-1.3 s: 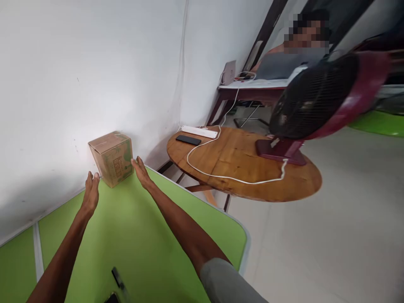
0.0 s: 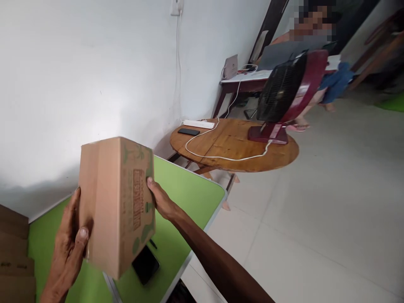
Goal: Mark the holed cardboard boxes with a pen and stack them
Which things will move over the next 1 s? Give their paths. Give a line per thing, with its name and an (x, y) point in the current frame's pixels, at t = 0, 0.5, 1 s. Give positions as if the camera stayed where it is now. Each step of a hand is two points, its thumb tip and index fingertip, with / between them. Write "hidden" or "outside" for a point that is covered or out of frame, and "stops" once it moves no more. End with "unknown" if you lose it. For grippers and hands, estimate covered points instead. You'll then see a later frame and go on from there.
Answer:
brown cardboard box with green print: (117, 205) (103, 256) outside
left hand: (82, 224)/(76, 192) outside/(53, 236) outside/(31, 263)
right hand: (146, 177)/(128, 183) (146, 195)/(121, 197) (117, 284)/outside

